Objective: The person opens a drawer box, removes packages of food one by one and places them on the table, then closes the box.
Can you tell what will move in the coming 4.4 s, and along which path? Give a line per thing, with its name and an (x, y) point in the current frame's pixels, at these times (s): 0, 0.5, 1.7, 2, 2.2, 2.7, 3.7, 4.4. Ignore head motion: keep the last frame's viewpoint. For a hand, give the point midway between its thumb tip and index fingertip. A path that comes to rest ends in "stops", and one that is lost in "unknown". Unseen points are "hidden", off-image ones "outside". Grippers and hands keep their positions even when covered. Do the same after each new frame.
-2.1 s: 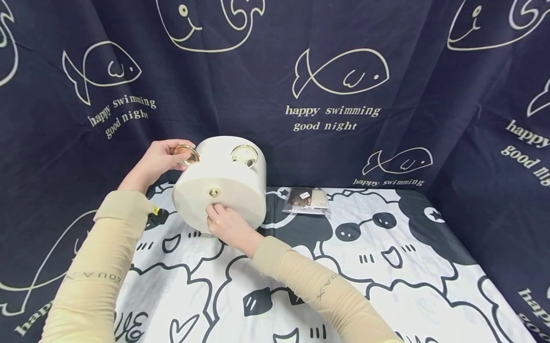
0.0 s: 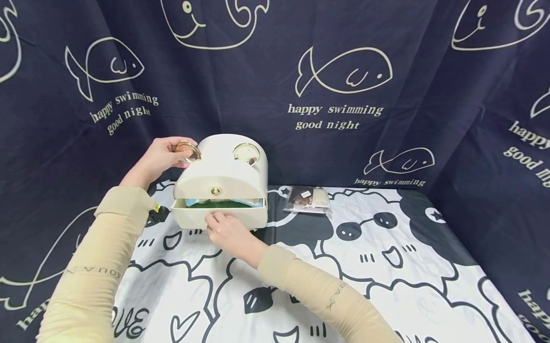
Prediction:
cream drawer with gold knob: (219, 215) (219, 218) (217, 225) (216, 228) (216, 230) (215, 232) stops
right hand: (215, 225) (214, 230) (212, 242) (211, 247) (210, 250) (209, 256) (208, 264) (208, 262)

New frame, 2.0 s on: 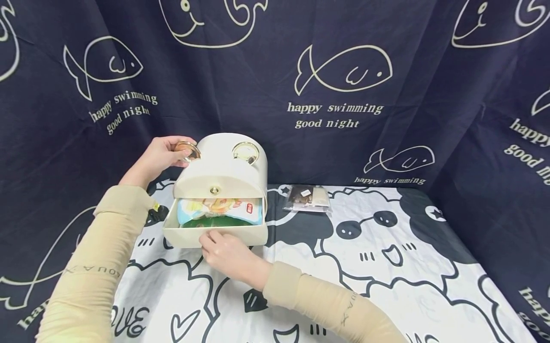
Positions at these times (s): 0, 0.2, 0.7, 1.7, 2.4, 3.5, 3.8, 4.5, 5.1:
right hand: (210, 246) (210, 249) (209, 255) (207, 263) (207, 261) (215, 233) (216, 223) (220, 224) (211, 217)

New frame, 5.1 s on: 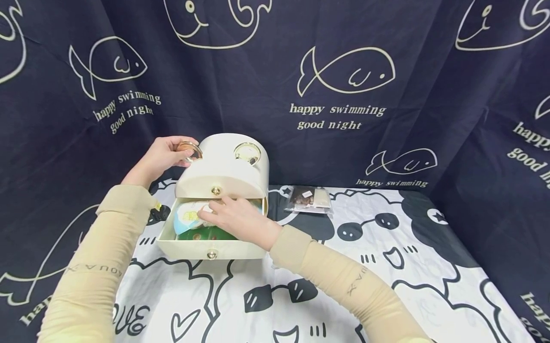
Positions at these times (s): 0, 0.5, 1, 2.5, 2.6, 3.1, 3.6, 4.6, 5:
light blue and white snack packet: (216, 215) (216, 215) (217, 213) (207, 222) (206, 223) (212, 219) (232, 205) (307, 177) (324, 174)
right hand: (212, 217) (212, 216) (217, 211) (215, 213) (215, 214) (226, 208) (251, 197) (331, 174) (348, 173)

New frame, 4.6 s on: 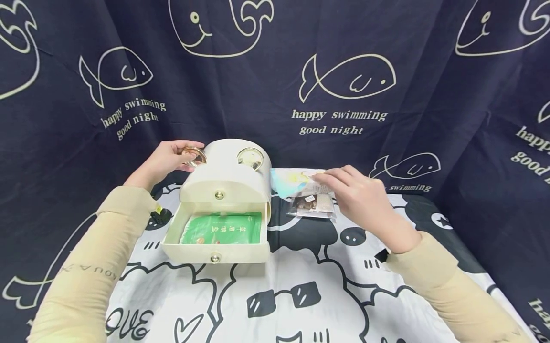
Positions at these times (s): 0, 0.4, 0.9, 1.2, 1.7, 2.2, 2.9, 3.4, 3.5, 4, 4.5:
light blue and white snack packet: (308, 182) (326, 180) (339, 178) (347, 178) (359, 186) (365, 194) (368, 195) (367, 196) (367, 200) stops
right hand: (332, 179) (350, 178) (360, 178) (365, 181) (371, 190) (372, 198) (372, 197) (370, 198) (370, 200) stops

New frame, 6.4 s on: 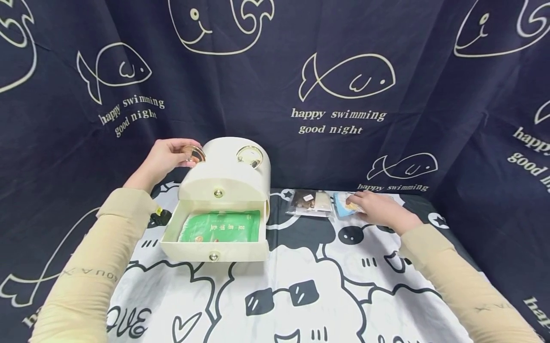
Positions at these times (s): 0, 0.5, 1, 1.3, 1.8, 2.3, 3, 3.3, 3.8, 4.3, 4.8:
right hand: (359, 211) (354, 207) (345, 202) (335, 200) (317, 194) (297, 197) (270, 209) (260, 213) (245, 223) (240, 232) (237, 236)

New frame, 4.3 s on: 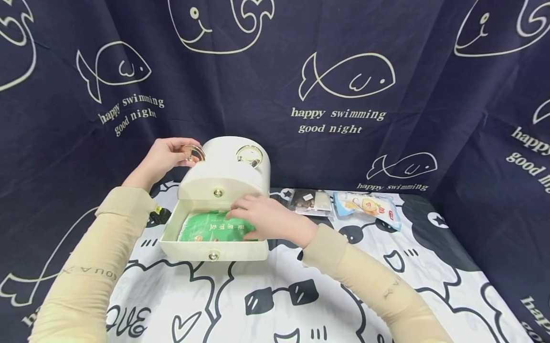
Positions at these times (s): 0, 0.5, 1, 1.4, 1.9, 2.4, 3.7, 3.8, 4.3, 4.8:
right hand: (240, 231) (237, 235) (230, 237) (229, 233) (225, 230) (222, 232) (221, 228) (222, 226) (222, 219) (224, 218)

